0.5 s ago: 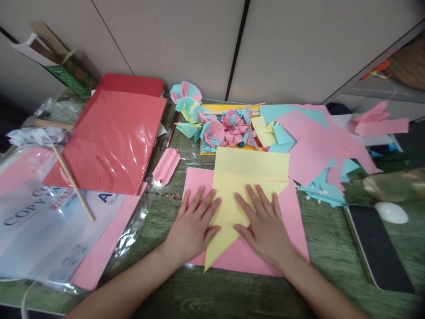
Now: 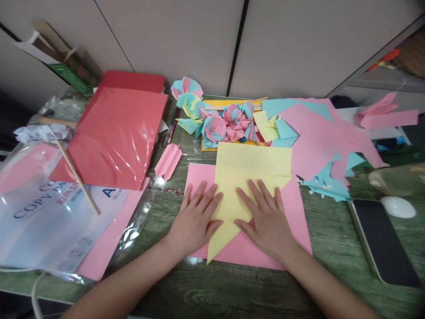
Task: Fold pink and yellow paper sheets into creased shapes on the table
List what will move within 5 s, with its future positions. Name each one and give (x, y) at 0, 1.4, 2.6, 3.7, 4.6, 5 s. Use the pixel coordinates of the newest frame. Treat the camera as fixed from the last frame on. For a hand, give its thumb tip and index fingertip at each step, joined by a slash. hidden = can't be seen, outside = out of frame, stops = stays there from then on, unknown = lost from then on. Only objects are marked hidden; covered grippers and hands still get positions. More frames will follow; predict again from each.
left hand: (221, 220)/(222, 195) (222, 221)/(222, 196) (218, 270)/(231, 214) (217, 271)/(230, 214) (222, 267)/(232, 214) (224, 241)/(230, 209)
right hand: (235, 218)/(238, 189) (235, 218)/(238, 189) (236, 219)/(239, 189) (234, 225)/(234, 197) (233, 224)/(232, 196) (239, 222)/(235, 202)

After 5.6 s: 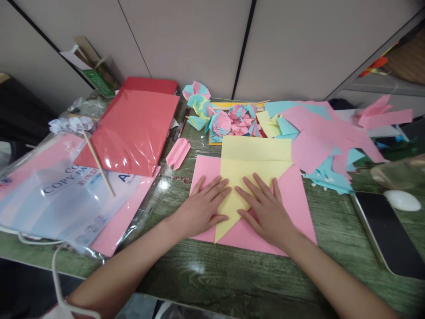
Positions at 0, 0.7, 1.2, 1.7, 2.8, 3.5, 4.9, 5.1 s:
left hand: (230, 219)/(233, 190) (231, 226)/(235, 195) (229, 240)/(236, 197) (226, 243)/(233, 196) (227, 244)/(234, 200) (226, 244)/(235, 199) (226, 239)/(235, 197) (224, 238)/(234, 197)
right hand: (241, 210)/(235, 189) (239, 210)/(236, 188) (237, 214)/(237, 187) (237, 213)/(237, 188) (236, 213)/(237, 187) (237, 215)/(235, 189) (235, 219)/(233, 190) (234, 219)/(232, 190)

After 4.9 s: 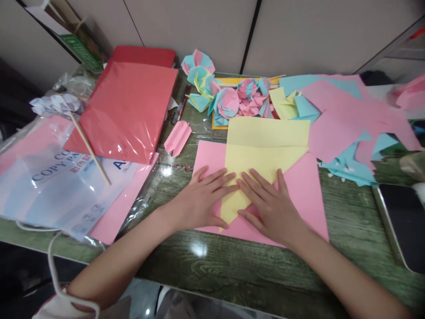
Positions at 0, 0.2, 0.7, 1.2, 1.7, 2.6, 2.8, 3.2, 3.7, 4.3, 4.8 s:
left hand: (229, 232)/(240, 188) (228, 230)/(240, 188) (226, 232)/(238, 187) (225, 231)/(238, 187) (228, 231)/(239, 187) (228, 231)/(239, 187) (228, 232)/(239, 187) (234, 199)/(238, 178) (227, 174)/(233, 157) (235, 179)/(235, 158) (234, 180)/(234, 158)
right hand: (240, 210)/(239, 180) (239, 210)/(238, 180) (236, 212)/(238, 181) (231, 216)/(239, 181) (230, 216)/(239, 181) (232, 215)/(240, 182) (232, 215)/(239, 182) (231, 215)/(238, 181) (231, 215)/(237, 182) (231, 217)/(236, 181) (229, 219)/(237, 181)

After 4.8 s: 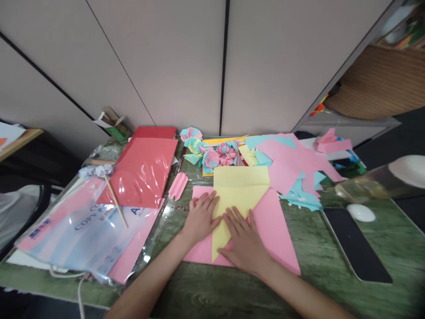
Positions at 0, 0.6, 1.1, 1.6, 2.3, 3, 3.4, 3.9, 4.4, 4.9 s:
left hand: (221, 213)/(220, 197) (221, 213)/(220, 197) (219, 214)/(219, 196) (220, 214)/(220, 196) (221, 215)/(220, 196) (209, 256)/(223, 243) (211, 257)/(224, 247) (207, 269)/(217, 260) (200, 258)/(211, 251) (222, 248)/(228, 229)
right hand: (219, 247)/(224, 214) (217, 253)/(219, 222) (216, 206)/(218, 187) (216, 207)/(218, 187) unknown

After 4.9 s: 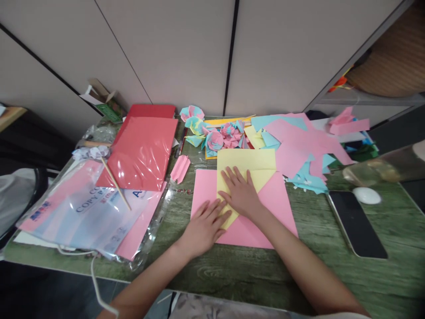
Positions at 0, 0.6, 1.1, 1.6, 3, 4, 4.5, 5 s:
folded yellow paper sheet: (239, 180) (238, 180) (238, 180) (238, 181) (236, 202) (238, 197) (238, 190) (239, 191)
left hand: (226, 230)/(232, 212) (227, 233)/(232, 212) (226, 235)/(229, 208) (227, 239)/(232, 210) (210, 214)/(215, 203) (227, 232)/(229, 214) (227, 226)/(229, 205) (226, 240)/(227, 212)
right hand: (221, 191)/(223, 172) (221, 190)/(222, 171) (229, 263)/(220, 236) (235, 246)/(233, 217) unknown

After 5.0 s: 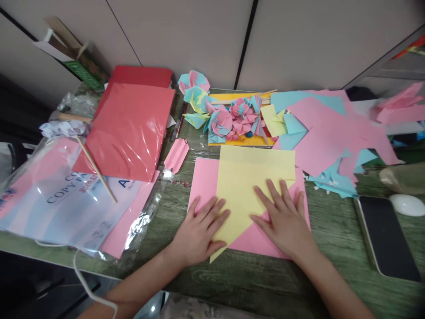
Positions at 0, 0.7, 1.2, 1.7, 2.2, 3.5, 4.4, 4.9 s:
left hand: (227, 245)/(230, 212) (228, 214)/(230, 197) (228, 214)/(229, 196) (227, 217)/(236, 204) (232, 240)/(243, 220) unknown

